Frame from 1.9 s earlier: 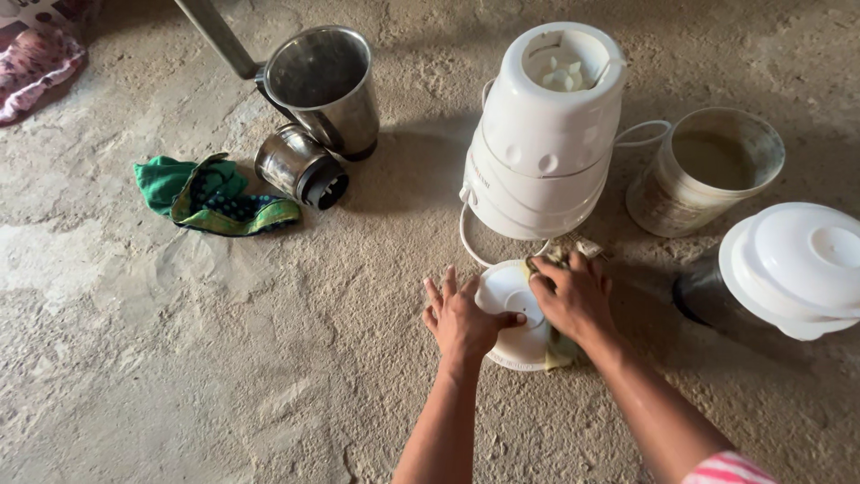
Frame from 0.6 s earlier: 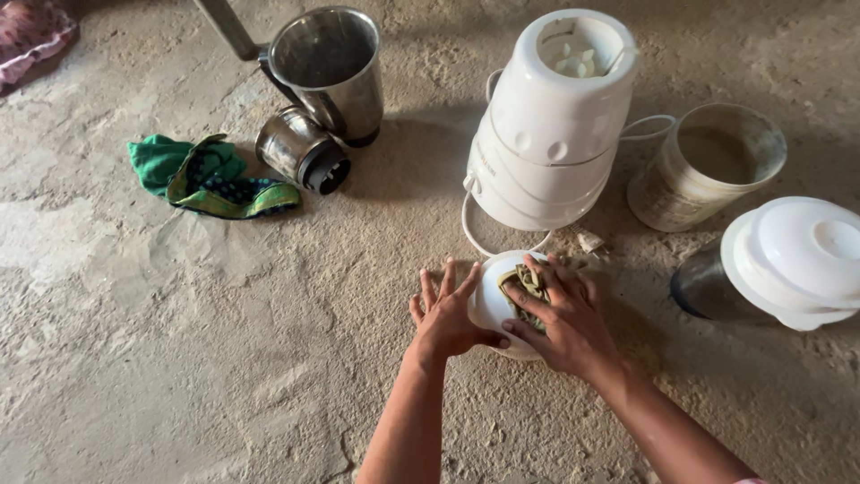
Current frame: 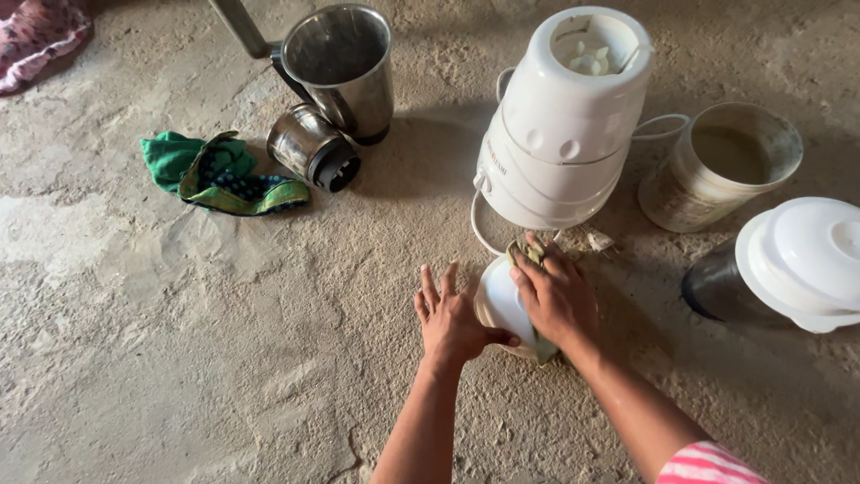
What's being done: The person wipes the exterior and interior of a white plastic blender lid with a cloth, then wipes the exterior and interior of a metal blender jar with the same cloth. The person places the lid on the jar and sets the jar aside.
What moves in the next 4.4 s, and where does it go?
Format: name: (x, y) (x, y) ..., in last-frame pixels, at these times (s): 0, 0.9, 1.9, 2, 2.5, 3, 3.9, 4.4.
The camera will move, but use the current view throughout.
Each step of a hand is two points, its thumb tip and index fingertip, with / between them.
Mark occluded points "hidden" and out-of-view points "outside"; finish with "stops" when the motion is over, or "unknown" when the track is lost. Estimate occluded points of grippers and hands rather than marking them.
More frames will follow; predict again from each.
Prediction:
large translucent white domed lid: (513, 307) (540, 297) (569, 245) (570, 245) (585, 281) (610, 272) (581, 286) (574, 276)
olive green cloth: (532, 259) (618, 276) (589, 257) (594, 252) (605, 271) (660, 279) (630, 256) (626, 279)
left hand: (519, 352)/(477, 268) (492, 297)/(491, 292) (525, 261)/(542, 247) (527, 258)/(546, 244) (550, 262)/(569, 252) (557, 253)/(574, 249) (520, 230)/(544, 257) (504, 255)/(534, 259)
right hand: (517, 274)/(516, 256) (675, 241)/(670, 221) (551, 269)/(558, 250) (558, 256)/(568, 237) (618, 218)/(610, 216) (677, 223)/(668, 213) (610, 233)/(606, 219) (647, 246)/(642, 232)

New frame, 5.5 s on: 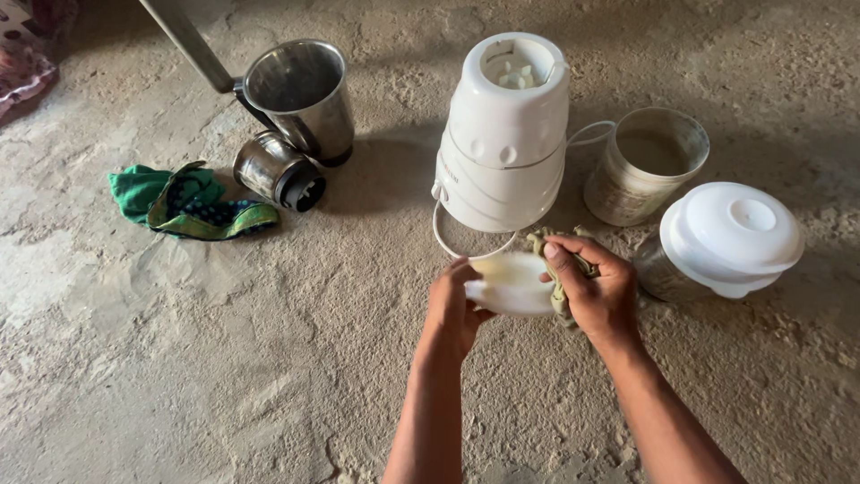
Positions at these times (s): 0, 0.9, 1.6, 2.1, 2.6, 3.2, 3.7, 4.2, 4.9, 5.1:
large translucent white domed lid: (512, 284) (512, 287) (518, 301) (510, 297) (497, 284) (491, 267) (521, 287) (505, 269) (493, 251) (514, 247)
olive green cloth: (559, 273) (542, 252) (574, 273) (577, 275) (573, 281) (569, 294) (593, 269) (586, 271) (559, 299) (582, 294)
left hand: (478, 270)/(468, 256) (510, 271)/(477, 223) (522, 275)/(511, 244) (498, 267)/(481, 240) (460, 257)/(442, 237) (441, 256)/(421, 239) (517, 267)/(499, 236) (466, 238)/(460, 230) (428, 251)/(434, 246) (456, 232)/(461, 217)
right hand: (553, 253)/(547, 242) (524, 246)/(524, 233) (528, 258)/(502, 241) (558, 244)/(510, 238) (558, 243)/(529, 235) (567, 252)/(544, 252) (563, 246)/(538, 228) (568, 227)/(541, 228) (575, 249)/(550, 243) (597, 242)/(569, 240)

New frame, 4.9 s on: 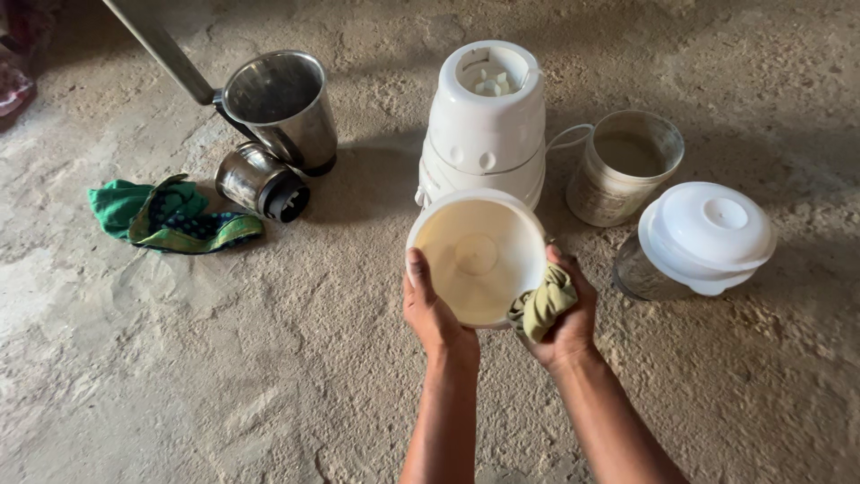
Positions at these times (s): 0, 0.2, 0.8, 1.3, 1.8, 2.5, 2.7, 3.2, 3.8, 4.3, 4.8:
large translucent white domed lid: (476, 257) (497, 252) (490, 265) (475, 244) (467, 249) (492, 258) (506, 264) (500, 264) (489, 278) (489, 295) (491, 288)
olive green cloth: (543, 302) (565, 297) (567, 266) (538, 289) (581, 257) (474, 249) (475, 248) (464, 275) (478, 313) (482, 277) (503, 269)
left hand: (410, 260)/(418, 254) (437, 240)/(444, 224) (449, 235)/(444, 226) (414, 235)/(413, 229) (397, 247)/(412, 242) (415, 253)/(443, 238) (428, 257)/(459, 244) (422, 252)/(452, 247) (428, 239)/(440, 243) (453, 237)/(457, 242) (474, 243)/(463, 240)
right hand: (556, 253)/(532, 247) (577, 245)/(550, 243) (568, 225)/(547, 240) (562, 248)/(553, 226) (621, 226)/(601, 209) (474, 296)/(500, 249) (468, 282)/(500, 231) (475, 319)/(458, 297) (526, 332)/(495, 338) (503, 313)/(481, 315) (499, 306)/(494, 267)

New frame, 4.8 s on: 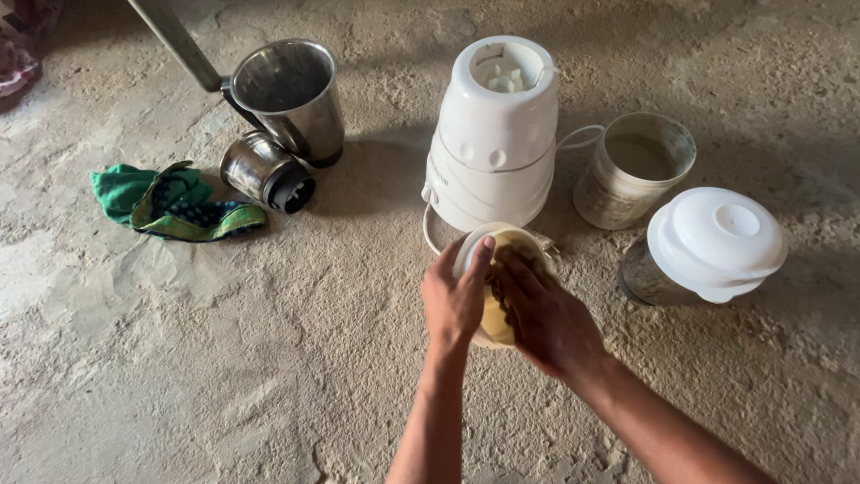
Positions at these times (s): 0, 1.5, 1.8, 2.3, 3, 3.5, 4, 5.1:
large translucent white domed lid: (497, 286) (530, 269) (516, 267) (497, 280) (427, 259) (374, 245) (468, 229) (550, 238)
olive green cloth: (511, 268) (503, 250) (484, 281) (545, 324) (556, 278) (470, 263) (473, 269) (473, 269)
left hand: (483, 240)/(471, 237) (461, 246)/(486, 238) (442, 244)/(470, 242) (438, 252)/(450, 254) (370, 273)/(371, 266) (314, 288)/(315, 279) (394, 247)/(399, 223) (484, 246)/(487, 233)
right hand: (505, 305)/(501, 266) (490, 288)/(484, 258) (490, 319)/(477, 298) (557, 321)/(539, 306) (606, 285)/(593, 272) (509, 275)/(489, 235) (521, 253)/(525, 190) (734, 211)/(771, 177)

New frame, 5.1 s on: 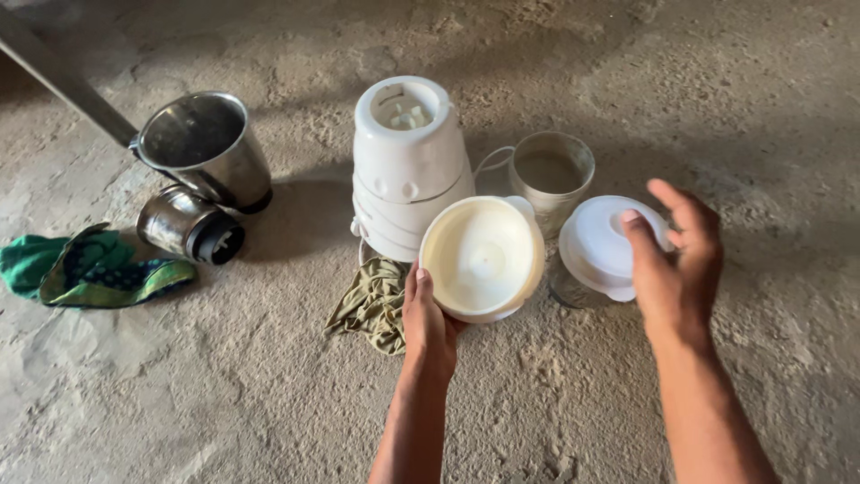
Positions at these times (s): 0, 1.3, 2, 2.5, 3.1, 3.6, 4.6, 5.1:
large translucent white domed lid: (481, 258) (501, 268) (492, 281) (496, 268) (575, 222) (657, 217) (652, 261) (652, 261)
small white plastic lid: (617, 234) (579, 231) (499, 258) (476, 268) (559, 221) (633, 229) (643, 229) (643, 229)
left hand: (418, 275)/(423, 260) (441, 271)/(434, 258) (432, 271)/(429, 256) (430, 270)/(426, 253) (490, 225)/(489, 209) (563, 218)/(550, 211) (416, 217)/(424, 211) (328, 225)/(305, 210)
right hand: (627, 217)/(654, 182) (581, 237)/(628, 198) (527, 277)/(526, 246) (490, 309)/(487, 283) (562, 263)/(544, 245) (655, 272)/(623, 249) (482, 281)/(455, 249) (398, 290)/(369, 246)

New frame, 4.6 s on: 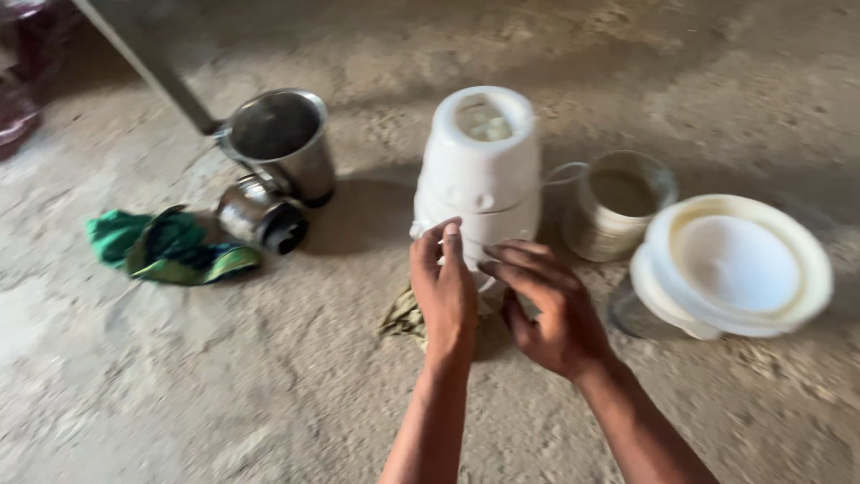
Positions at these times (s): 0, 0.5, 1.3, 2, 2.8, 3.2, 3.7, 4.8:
olive green cloth: (407, 316) (407, 316) (407, 316) (442, 320) (478, 262) (460, 258) (460, 260) hidden
small steel blender jar with black base: (261, 214) (261, 214) (301, 224) (292, 291) (326, 307) (376, 289) (424, 263) (397, 328)
left hand: (449, 229)/(457, 223) (361, 234)/(340, 219) (313, 212)/(298, 196) (331, 252)/(333, 255) (349, 265)/(371, 281) (388, 249)/(412, 267) (415, 223)/(442, 257) (411, 238)/(447, 277)
right hand: (516, 296)/(489, 262) (428, 301)/(403, 256) (411, 277)/(396, 216) (446, 345)/(420, 282) (499, 249)/(496, 219) (473, 241)/(456, 216) (459, 226)/(456, 206) (480, 220)/(476, 221)

